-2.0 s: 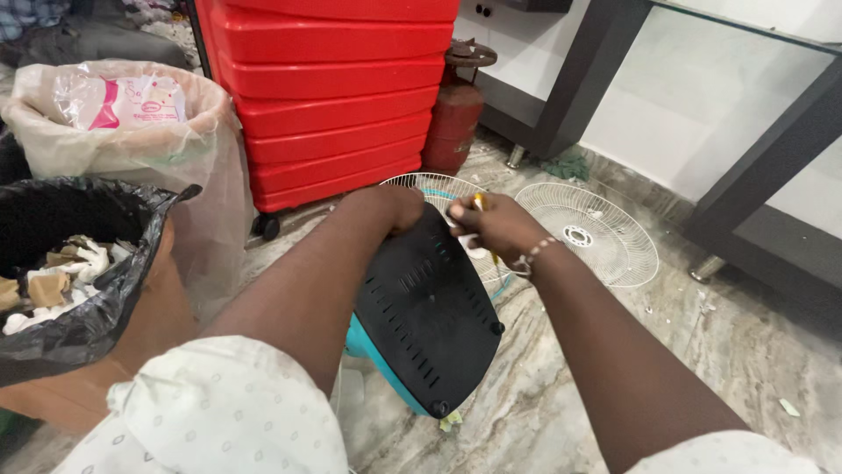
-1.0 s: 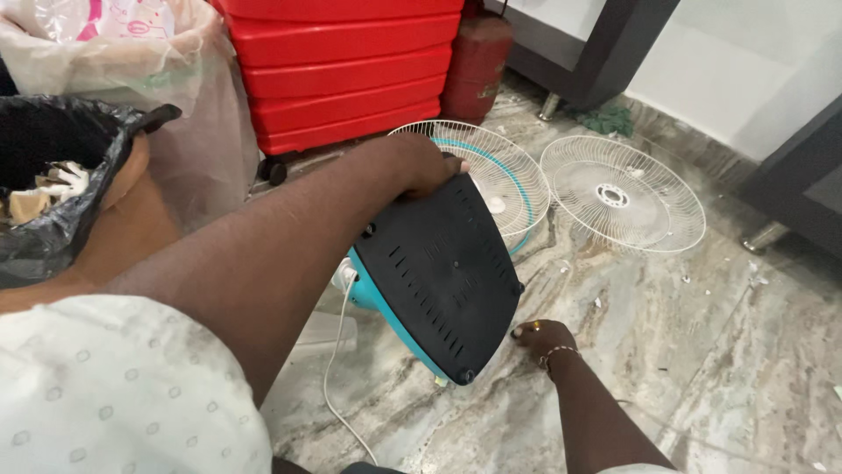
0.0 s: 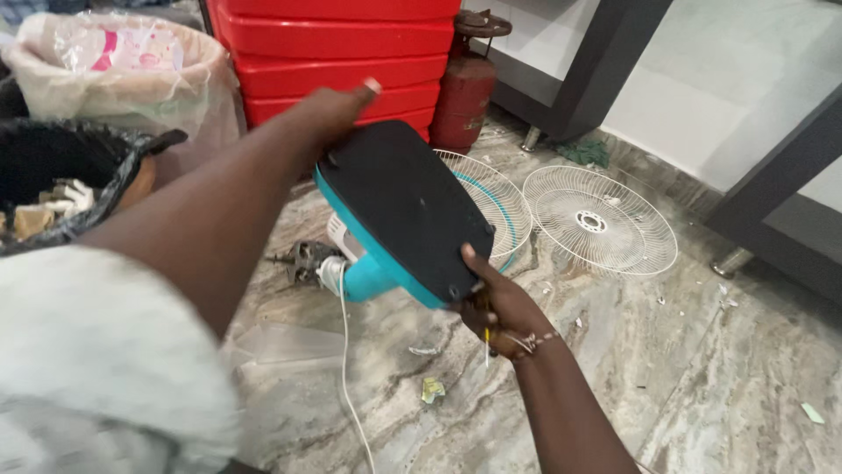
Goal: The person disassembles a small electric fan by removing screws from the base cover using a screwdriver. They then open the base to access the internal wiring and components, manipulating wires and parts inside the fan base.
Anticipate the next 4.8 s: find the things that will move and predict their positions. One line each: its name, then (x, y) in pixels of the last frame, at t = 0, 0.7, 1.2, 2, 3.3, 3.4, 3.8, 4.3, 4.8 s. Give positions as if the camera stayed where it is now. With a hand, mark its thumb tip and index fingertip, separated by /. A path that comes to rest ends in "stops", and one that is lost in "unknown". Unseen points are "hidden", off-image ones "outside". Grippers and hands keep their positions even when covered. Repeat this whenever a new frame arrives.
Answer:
teal table fan body with black base cover: (401, 217) (357, 148) (316, 138) (320, 137) (332, 148) (334, 150) (326, 151) (330, 154) (352, 154)
yellow-handled screwdriver: (487, 337) (467, 258) (453, 205) (396, 125) (390, 139) (399, 145) (396, 147) (379, 143) (413, 152)
small black rubber foot with screw: (455, 292) (385, 186) (357, 169) (361, 178) (375, 198) (379, 202) (369, 199) (375, 208) (387, 210)
left hand: (369, 87)/(348, 110) (363, 175)/(326, 173) (338, 165)/(312, 152) (341, 173)/(311, 144) (356, 194)/(318, 154) (359, 196)/(323, 155) (349, 194)/(323, 157) (358, 201)/(328, 160) (367, 202)/(331, 158)
right hand: (469, 250)/(453, 276) (416, 167)/(404, 191) (450, 159)/(451, 164) (396, 84)/(413, 66) (384, 109)/(396, 81) (396, 115)/(408, 87) (384, 128)/(405, 96) (372, 135)/(382, 68) (399, 124)/(429, 88)

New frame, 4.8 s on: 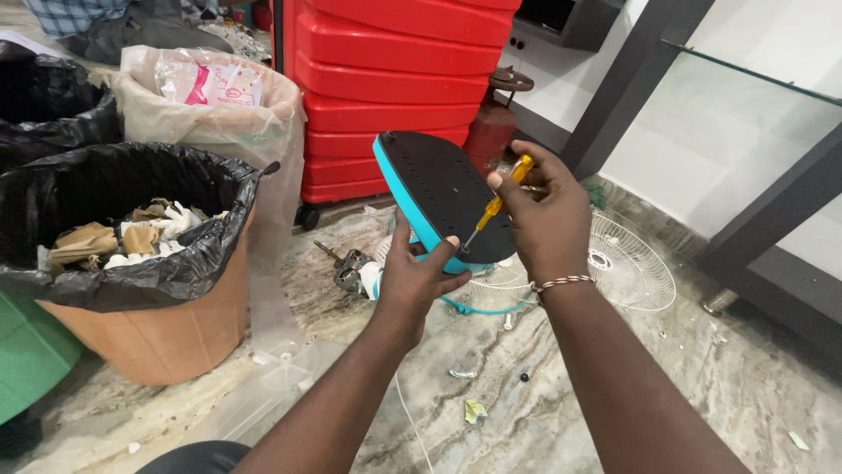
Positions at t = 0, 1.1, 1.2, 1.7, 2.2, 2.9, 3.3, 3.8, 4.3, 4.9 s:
yellow-handled screwdriver: (497, 201) (495, 202) (493, 202) (490, 196) (485, 193) (478, 192) (479, 193) (492, 200) (503, 204) (505, 208)
small black rubber foot with screw: (464, 250) (459, 245) (458, 243) (458, 242) (458, 244) (448, 240) (453, 242) (459, 245) stops
right hand: (490, 178)/(515, 149) (502, 185)/(513, 151) (501, 184)/(513, 157) (496, 177)/(511, 148) (482, 172)/(500, 142) (472, 176)/(494, 129) (471, 174)/(488, 140) (497, 177)/(511, 147) (509, 184)/(531, 151) (512, 187)/(547, 140)

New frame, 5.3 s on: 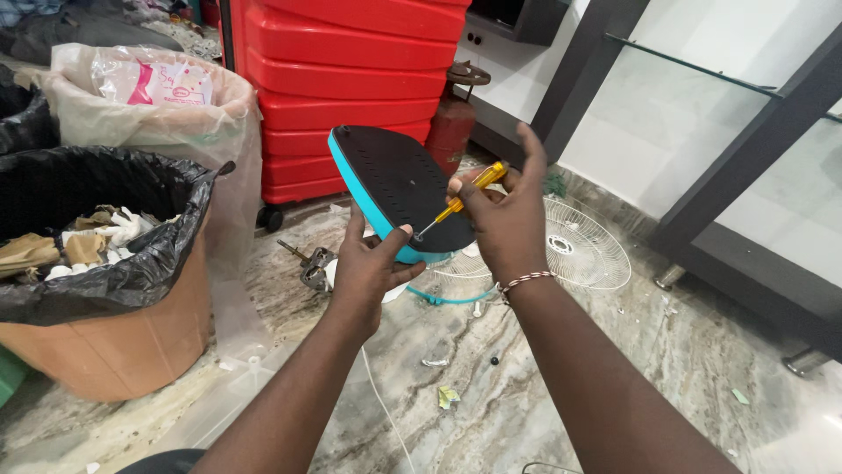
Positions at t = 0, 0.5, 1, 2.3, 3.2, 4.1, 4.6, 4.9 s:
teal table fan body with black base cover: (393, 192) (400, 199) (402, 200) (410, 203) (426, 210) (471, 266) (477, 290) (477, 292)
yellow-handled screwdriver: (460, 199) (447, 192) (450, 197) hidden (468, 259) (541, 318) (538, 396) (537, 391)
small black rubber foot with screw: (417, 238) (427, 246) (430, 248) (433, 249) (451, 260) hidden hidden hidden
left hand: (408, 231)/(357, 200) (417, 239)/(370, 199) (419, 241)/(371, 199) (420, 241)/(376, 200) (441, 252)/(397, 216) (496, 318)/(445, 273) (497, 350)/(459, 313) (496, 350)/(456, 313)
right hand: (457, 182)/(504, 136) (451, 176)/(465, 135) (442, 175)/(455, 144) (468, 206)/(471, 202) (445, 278)/(455, 266) (520, 327)/(524, 323) (508, 365)/(507, 360) (500, 366)/(499, 364)

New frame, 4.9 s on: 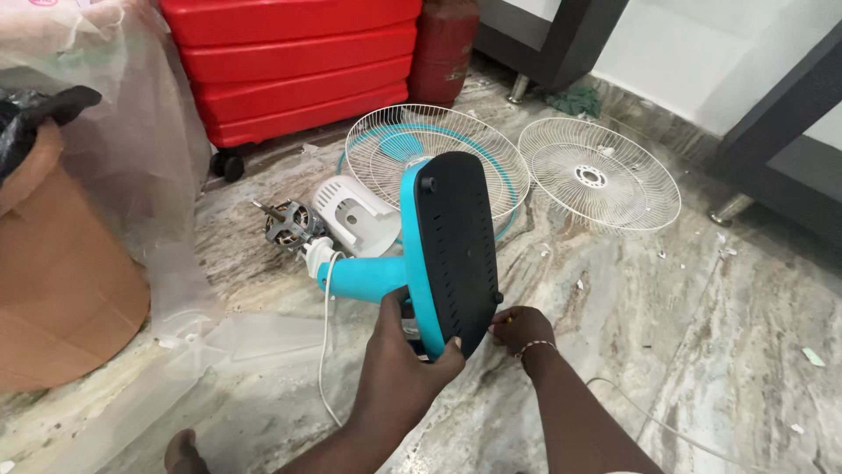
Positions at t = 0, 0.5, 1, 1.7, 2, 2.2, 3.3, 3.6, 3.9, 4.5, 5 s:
teal table fan body with black base cover: (442, 259) (439, 259) (411, 275) (392, 249) (390, 212) (384, 203) (353, 187) (346, 188) stops
yellow-handled screwdriver: (536, 361) (532, 354) (520, 332) (503, 298) (520, 249) (527, 240) (381, 201) (376, 199) (374, 202) (379, 203) (359, 201)
left hand: (460, 341)/(414, 287) (456, 339)/(409, 287) (406, 291)/(363, 262) (363, 265)/(311, 210) (372, 269)/(290, 196) (371, 269)/(290, 191) (328, 263)/(279, 178) stops
right hand: (495, 329)/(495, 326) (507, 291)/(497, 299) (479, 250)/(468, 290) (511, 277)/(511, 257) (522, 243)/(545, 216) (536, 227)/(561, 204) (405, 176)/(420, 113) (398, 174)/(410, 117) (391, 171)/(404, 127) (387, 168)/(411, 142) (349, 162)/(397, 151)

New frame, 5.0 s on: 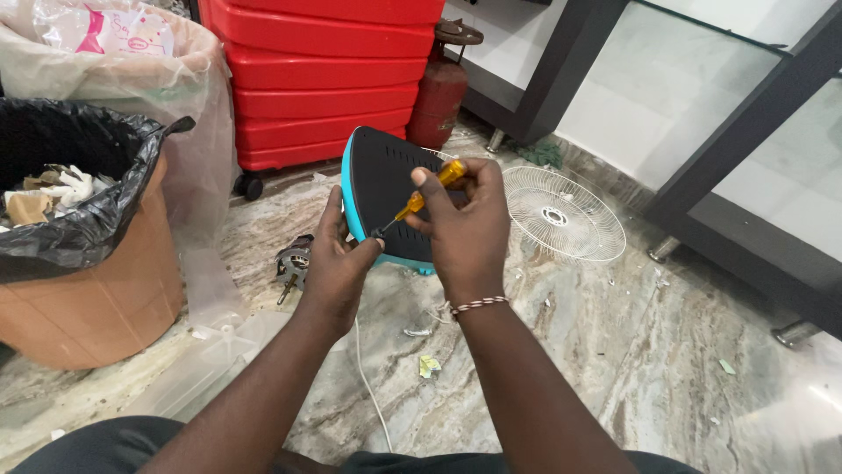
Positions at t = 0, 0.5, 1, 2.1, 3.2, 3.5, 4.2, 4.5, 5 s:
teal table fan body with black base cover: (389, 198) (367, 180) (355, 158) (405, 185) (478, 201) (475, 198) stops
yellow-handled screwdriver: (421, 198) (383, 143) (358, 121) (432, 155) (506, 178) (499, 175) (494, 170) (481, 158) (479, 171)
left hand: (377, 245)/(339, 190) (347, 174)/(349, 154) (325, 153)/(329, 145) (377, 158)/(378, 185) (436, 171)/(451, 196) (433, 171)/(445, 199) (423, 168)/(433, 196) (427, 168)/(434, 194) (431, 171)/(428, 203)
right hand: (421, 172)/(445, 168) (368, 122)/(404, 107) (344, 97)/(365, 79) (424, 147)/(441, 121) (482, 167)/(517, 122) (481, 175)/(518, 104) (471, 172)/(512, 110) (469, 172)/(482, 106) (472, 168)/(488, 113)

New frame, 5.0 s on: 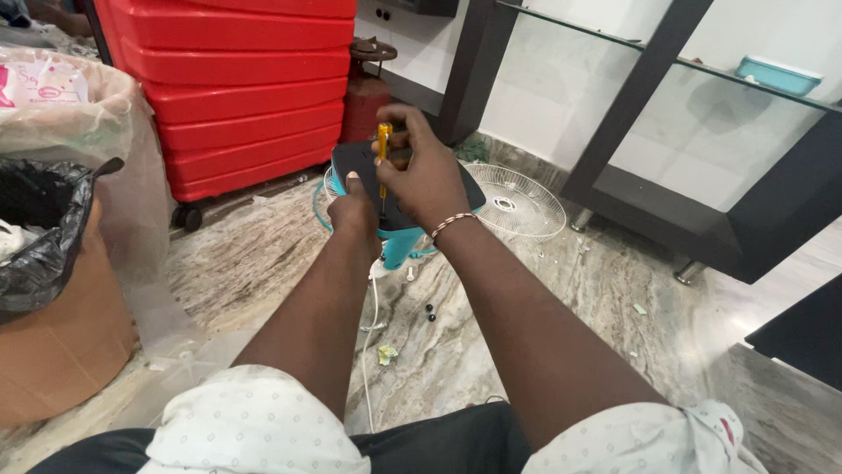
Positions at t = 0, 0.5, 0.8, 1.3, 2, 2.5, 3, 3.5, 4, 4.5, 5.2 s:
yellow-handled screwdriver: (383, 166) (395, 165) (388, 171) (384, 167) (391, 168) (390, 168) (389, 167) (390, 165) (398, 167) (398, 166) (395, 196)
right hand: (376, 164)/(381, 116) (389, 147)/(401, 115) (379, 145)/(390, 126) (378, 151)/(384, 118) (385, 143)/(395, 110) (382, 146)/(389, 112) (386, 142)/(391, 117) (386, 145)/(396, 113) (392, 156)/(416, 106) (387, 148)/(409, 106) (371, 208)/(390, 197)

